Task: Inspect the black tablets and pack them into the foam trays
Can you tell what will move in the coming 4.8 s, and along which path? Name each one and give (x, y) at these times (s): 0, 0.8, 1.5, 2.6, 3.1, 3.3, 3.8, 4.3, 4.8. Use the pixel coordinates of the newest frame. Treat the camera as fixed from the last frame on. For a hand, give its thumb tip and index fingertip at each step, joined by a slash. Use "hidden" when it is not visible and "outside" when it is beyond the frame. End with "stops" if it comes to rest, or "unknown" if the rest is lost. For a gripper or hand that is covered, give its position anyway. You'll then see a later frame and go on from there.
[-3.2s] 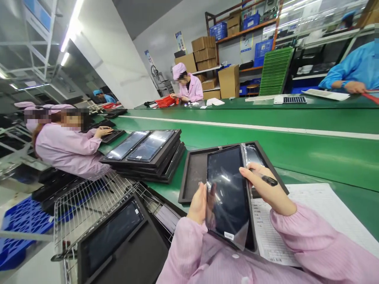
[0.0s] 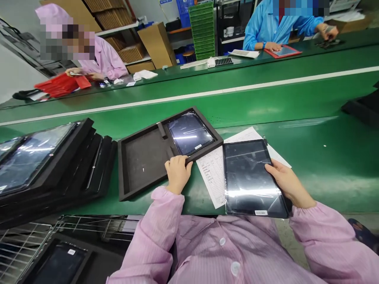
black tablet: (252, 178) (250, 176) (250, 176) (251, 178) (248, 172) (247, 170) (251, 184) (253, 183) (244, 173)
clear protective film: (252, 178) (222, 160) (216, 160) (253, 200) (253, 188) (253, 183) (253, 186) (253, 184) (247, 172)
left hand: (192, 163)/(190, 161) (202, 164)/(203, 168) (203, 177)/(198, 181) (232, 212)/(232, 211) unknown
right hand: (263, 163)/(256, 160) (299, 173)/(291, 173) (281, 162)/(277, 161) unknown

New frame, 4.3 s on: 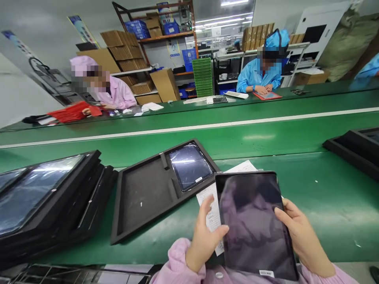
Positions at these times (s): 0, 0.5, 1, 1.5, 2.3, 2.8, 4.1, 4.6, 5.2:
black tablet: (255, 225) (245, 217) (238, 224) (235, 220) (228, 223) (236, 217) (224, 201) (221, 211) (202, 227)
clear protective film: (255, 225) (248, 215) (238, 224) (237, 233) (208, 228) (233, 217) hidden (222, 203) (202, 218)
left hand: (225, 224)/(213, 197) (230, 223)/(220, 183) (208, 218)/(198, 188) (208, 211)/(197, 187) (204, 204)/(187, 186) (213, 200)/(207, 180) (197, 226)/(206, 208) (198, 243)/(206, 215) (160, 272)/(181, 229)
right hand: (272, 206)/(271, 207) (267, 200)/(265, 195) (263, 190)/(266, 188) (284, 249)/(261, 240) outside (258, 216)/(242, 229) (230, 195)/(226, 185) (236, 197)/(229, 194) (229, 215)/(224, 212)

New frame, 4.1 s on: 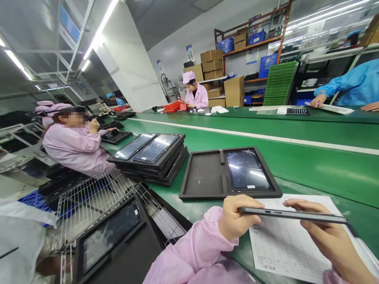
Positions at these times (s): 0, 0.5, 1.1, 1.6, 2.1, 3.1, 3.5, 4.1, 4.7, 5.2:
black tablet: (293, 215) (291, 221) (266, 221) (270, 221) (276, 223) (275, 212) (263, 214) (249, 223) (242, 218) (243, 218)
clear protective film: hidden (291, 215) (267, 215) (267, 220) (273, 222) (272, 211) (261, 214) (247, 223) (241, 218) (242, 218)
left hand: (263, 218)/(267, 211) (263, 230)/(268, 216) (229, 228)/(245, 212) (252, 186)/(265, 190) (257, 195)/(268, 200) unknown
right hand: (299, 216)/(294, 203) (310, 220)/(300, 213) (297, 231)/(292, 224) (286, 193)/(268, 166) (298, 199)/(280, 176) (278, 200)/(269, 176) (265, 208)/(261, 175) (249, 190)/(240, 189) (240, 190)/(239, 204) (246, 191)/(243, 203)

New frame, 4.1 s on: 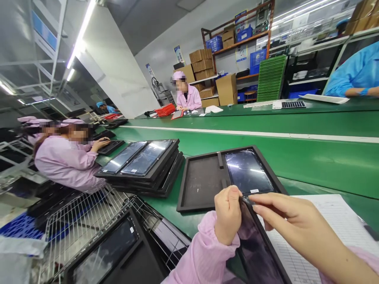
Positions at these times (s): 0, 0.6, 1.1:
black tablet: (259, 248) (251, 242) (252, 241)
clear protective film: (257, 248) (249, 242) (250, 241)
left hand: (235, 185)/(244, 202) (228, 189)/(238, 210) (230, 192)/(240, 211)
right hand: (255, 205)/(244, 203) (245, 206)/(245, 223) (252, 206)/(250, 220)

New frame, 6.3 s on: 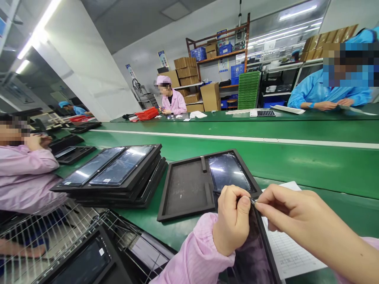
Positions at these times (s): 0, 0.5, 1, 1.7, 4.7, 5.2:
black tablet: (255, 248) (258, 255) (258, 255) (258, 259) (245, 250) (249, 257)
clear protective film: (253, 248) (256, 255) (256, 255) (256, 259) (243, 251) (246, 257)
left hand: (243, 197)/(248, 200) (245, 199)/(248, 204) (245, 199)/(248, 205) (245, 198)/(249, 204) (232, 171)/(241, 189) (241, 180)/(250, 200)
right hand: (262, 201)/(263, 216) (262, 204)/(267, 221) (261, 204)/(267, 220) (260, 206)/(267, 217) (246, 254)/(240, 225) unknown

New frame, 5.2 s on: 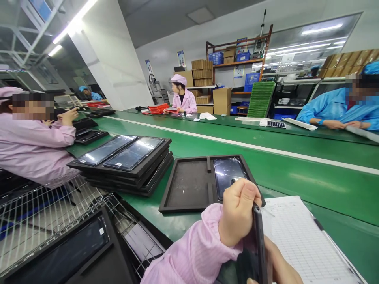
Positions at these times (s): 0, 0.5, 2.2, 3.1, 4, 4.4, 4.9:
black tablet: (255, 251) (259, 237) (278, 233) (274, 239) (258, 256) (236, 270) (233, 275)
clear protective film: (251, 251) (259, 237) (275, 229) (271, 231) (255, 255) (236, 270) (233, 275)
left hand: (254, 180)/(258, 202) (252, 186)/(247, 172) unknown

